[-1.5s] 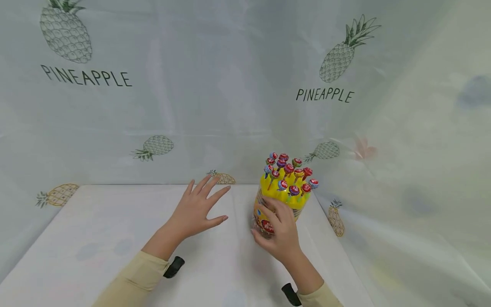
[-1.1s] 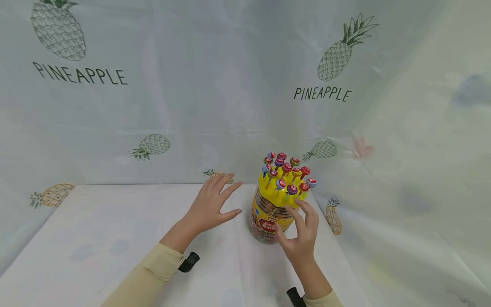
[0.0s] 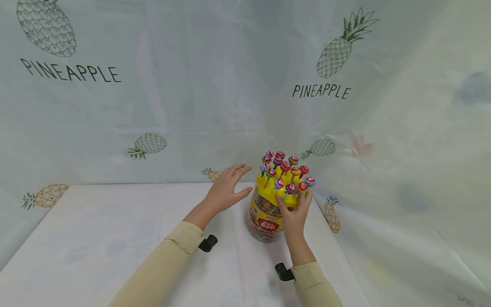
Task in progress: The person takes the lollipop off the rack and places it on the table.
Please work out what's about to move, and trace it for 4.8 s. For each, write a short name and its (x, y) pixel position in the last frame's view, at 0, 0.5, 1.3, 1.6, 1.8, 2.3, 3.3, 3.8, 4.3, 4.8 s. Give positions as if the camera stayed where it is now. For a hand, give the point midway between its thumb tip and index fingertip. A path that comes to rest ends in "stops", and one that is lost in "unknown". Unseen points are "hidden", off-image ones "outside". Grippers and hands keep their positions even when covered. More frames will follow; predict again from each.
blue lollipop with yellow stick: (269, 154) (269, 154) (270, 155) (270, 155) (269, 154) (266, 145) (237, 192) (228, 212) (225, 219) (226, 220)
left hand: (252, 179) (256, 160) (273, 154) (273, 154) (272, 152) (269, 144) (241, 194) (232, 216) (228, 224) (230, 225)

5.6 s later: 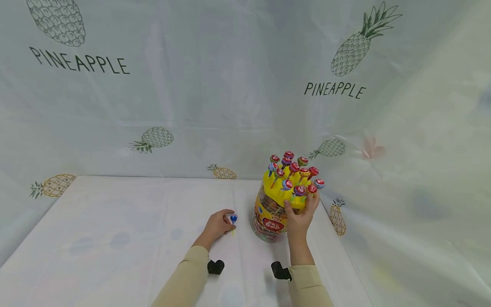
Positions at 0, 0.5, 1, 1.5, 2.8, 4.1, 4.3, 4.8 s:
green lollipop with green stick: (275, 159) (275, 159) (275, 159) (275, 159) (275, 159) (272, 151) (259, 150) (239, 176)
left hand: (235, 222) (237, 202) (258, 176) (273, 162) (278, 160) (273, 153) (261, 152) (241, 178)

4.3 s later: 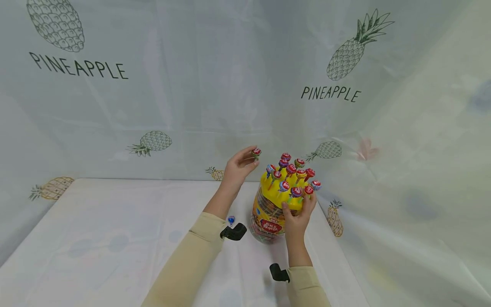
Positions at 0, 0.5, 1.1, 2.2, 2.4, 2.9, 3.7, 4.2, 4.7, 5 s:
green lollipop with green stick: (256, 153) (237, 179) (223, 206) (222, 218) stops
left hand: (259, 155) (239, 180) (225, 207) (226, 222) (227, 223) (227, 223) (225, 212) (245, 181) (277, 152) (289, 153)
right hand: (295, 195) (295, 196) (295, 196) (295, 197) (295, 196) (295, 196) (296, 198) (312, 206) (307, 192) (304, 192)

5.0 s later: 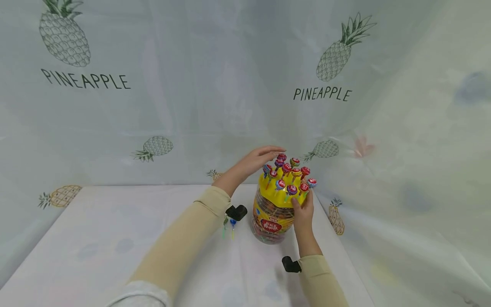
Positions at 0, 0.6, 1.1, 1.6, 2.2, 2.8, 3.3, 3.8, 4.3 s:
dark red lollipop with yellow stick: (282, 158) (281, 158) (267, 144) (235, 160) (221, 190) (210, 212) (215, 218) stops
left hand: (283, 151) (286, 158) (272, 146) (238, 162) (223, 194) (214, 218) (218, 225) stops
right hand: (301, 189) (301, 189) (301, 190) (301, 189) (306, 200) (294, 193) stops

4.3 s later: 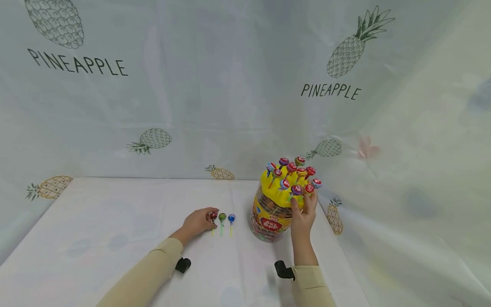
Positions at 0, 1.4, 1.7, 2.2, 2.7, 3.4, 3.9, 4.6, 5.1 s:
blue lollipop with yellow stick: (271, 167) (271, 167) (271, 167) (273, 169) (251, 164) (218, 195) (207, 211) (201, 216) (204, 216)
left hand: (217, 222) (267, 179) (275, 177) (277, 174) (254, 170) (219, 198) (208, 217) (202, 222) (205, 222)

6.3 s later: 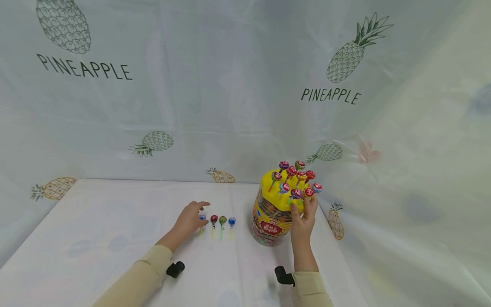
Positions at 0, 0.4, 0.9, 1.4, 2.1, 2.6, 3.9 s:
green lollipop with red stick: (277, 177) (277, 177) (277, 177) (277, 177) (276, 177) (274, 167) (204, 203)
left hand: (208, 216) (236, 196) (267, 186) (279, 189) (280, 184) (277, 171) (205, 207)

